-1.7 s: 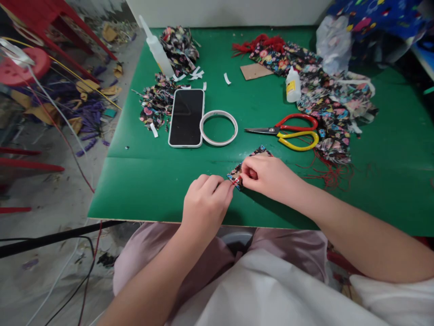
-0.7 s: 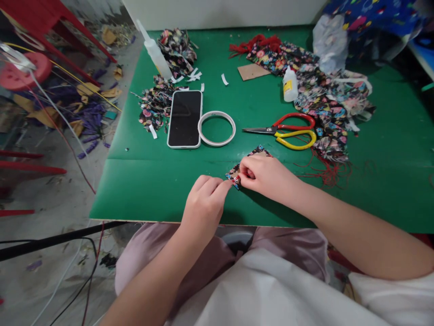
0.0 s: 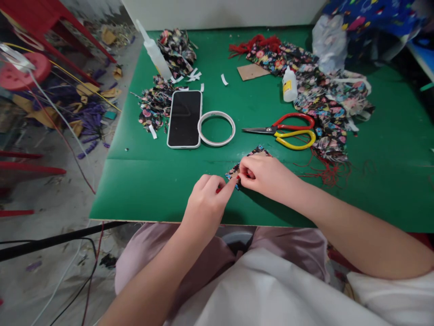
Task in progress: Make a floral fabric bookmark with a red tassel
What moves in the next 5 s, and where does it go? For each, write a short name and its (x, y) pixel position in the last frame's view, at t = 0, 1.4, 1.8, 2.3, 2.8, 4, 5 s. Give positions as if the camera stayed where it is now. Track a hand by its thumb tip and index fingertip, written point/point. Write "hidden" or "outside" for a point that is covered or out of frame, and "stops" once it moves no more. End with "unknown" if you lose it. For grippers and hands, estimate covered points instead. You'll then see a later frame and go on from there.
right hand: (244, 174)/(246, 177) (247, 172)/(249, 174) (246, 172)/(249, 175) (245, 171)/(248, 174) (245, 170)/(248, 173) (248, 171)/(250, 171) (255, 174)/(241, 177)

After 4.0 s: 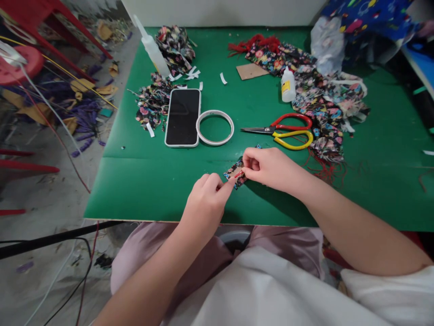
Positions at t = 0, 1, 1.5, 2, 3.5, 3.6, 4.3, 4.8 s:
floral fabric-covered cardboard bookmark: (240, 168) (243, 163) (246, 164) (247, 165) (242, 177) (240, 178) (241, 174) (250, 166)
red thread tassel: (238, 176) (236, 176) (234, 178) (224, 185) (226, 183) (226, 183) (228, 177) (233, 179)
left hand: (227, 188)/(235, 179) (229, 188)/(234, 180) (226, 189)/(235, 178) (219, 192)/(219, 189) (227, 187)/(225, 187) (227, 186)/(224, 186) (230, 180)/(224, 181) (231, 180)/(225, 181)
right hand: (246, 170)/(248, 171) (253, 174)/(239, 177) (253, 182)/(237, 179) (254, 179)/(235, 180) (241, 185)/(230, 175) (237, 188)/(228, 177) (234, 187)/(237, 182) (237, 187)/(235, 186)

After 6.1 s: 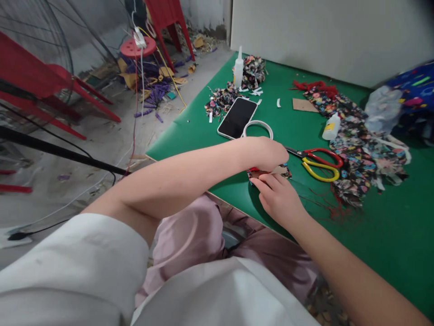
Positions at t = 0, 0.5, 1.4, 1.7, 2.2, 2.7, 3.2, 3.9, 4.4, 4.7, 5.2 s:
floral fabric-covered cardboard bookmark: (273, 171) (272, 172) (269, 171) (270, 171) (271, 176) (271, 176) (271, 176) (271, 176) (271, 176) (271, 176) (262, 174)
red thread tassel: (254, 169) (261, 169) (228, 169) (224, 174) (240, 173) (246, 177) (249, 175) (252, 171) (258, 172) (256, 171) (253, 171)
left hand: (265, 167)/(267, 171) (278, 165)/(275, 168) (240, 163)/(238, 165) (235, 170)/(234, 171) (243, 173)/(240, 174) (243, 175)/(248, 177) (245, 178)/(247, 176) (252, 177)/(252, 173) (255, 178)/(257, 173) (253, 176)/(255, 171) (246, 175)/(251, 171)
right hand: (262, 189)/(251, 179) (261, 190)/(251, 180) (254, 187)/(251, 183) (252, 187)/(250, 186) (257, 166)/(249, 162) (247, 176)/(245, 181) (250, 177)/(251, 184) (262, 173)/(258, 174) (260, 174)/(259, 180) (263, 173)/(260, 176) (261, 171)/(260, 180)

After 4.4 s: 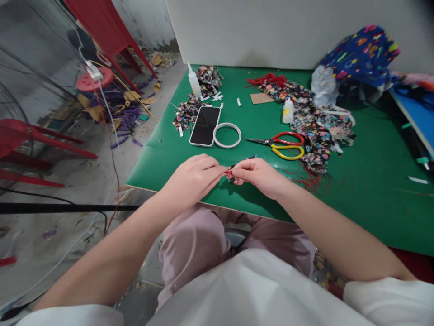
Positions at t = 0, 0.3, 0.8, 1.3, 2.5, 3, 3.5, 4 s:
floral fabric-covered cardboard bookmark: (239, 170) (239, 170) (235, 171) (230, 169) (232, 166) stops

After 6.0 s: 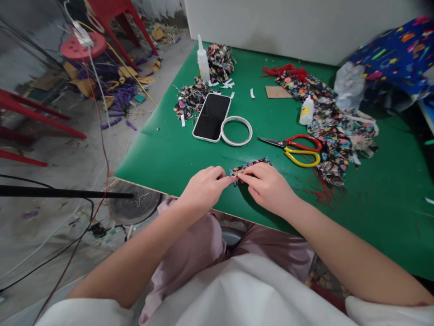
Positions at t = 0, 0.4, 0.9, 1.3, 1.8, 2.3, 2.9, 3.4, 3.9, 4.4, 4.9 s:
red thread tassel: (235, 177) (221, 181) (220, 184) (221, 183) (217, 187) (206, 185) stops
white tape roll: (237, 130) (237, 130) (237, 130) (237, 130) (237, 130) (237, 130) (237, 130) (253, 140) (253, 146) (250, 149) (245, 153)
left hand: (227, 182)/(233, 180) (215, 186)/(216, 181) (213, 189)/(215, 181) (218, 189)/(222, 184) (208, 194)/(215, 182) (208, 203)/(207, 188) (215, 160)/(222, 149) (256, 155)/(256, 155) (258, 166)/(259, 166) (256, 167)/(258, 164) (252, 165)/(254, 164)
right hand: (250, 181)/(238, 176) (249, 178)/(237, 176) (248, 180)/(235, 176) (243, 184)/(231, 181) (243, 184)/(231, 183) (243, 185)/(231, 183) (243, 185)/(232, 183) (280, 160)/(283, 137) (272, 163)/(274, 153) (270, 165)/(274, 171) (265, 165)/(255, 163)

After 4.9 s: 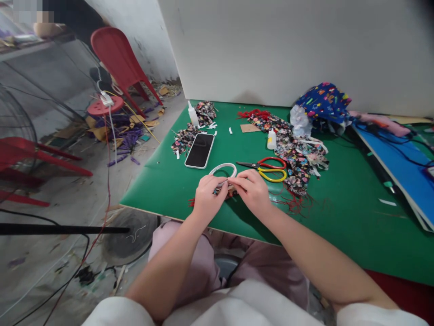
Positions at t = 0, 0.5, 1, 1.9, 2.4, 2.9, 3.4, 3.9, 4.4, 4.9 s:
floral fabric-covered cardboard bookmark: (230, 191) (230, 191) (230, 191) (232, 192) (241, 201) stops
red thread tassel: (193, 203) (193, 203) (193, 203) (193, 203) (214, 199) (221, 201) (219, 198) (204, 193) (204, 194) (207, 195)
white tape roll: (223, 176) (224, 176) (222, 176) (221, 162) stops
small white tape piece: hidden hidden (232, 174) (234, 174) (245, 189) (229, 203) (225, 200) stops
left hand: (226, 183)/(229, 183) (224, 181)/(225, 183) (221, 180)/(220, 184) (222, 179)/(223, 169) (209, 199)/(211, 199) (222, 203)/(225, 197) (219, 202)/(224, 198) (218, 204)/(223, 201) (217, 208)/(223, 202) (216, 212)/(226, 203)
right hand: (233, 183)/(226, 181) (232, 184)/(224, 182) (233, 177)/(232, 175) (241, 196)/(233, 176) (252, 210)/(248, 193) (229, 198)/(232, 200) (226, 195)/(228, 200) stops

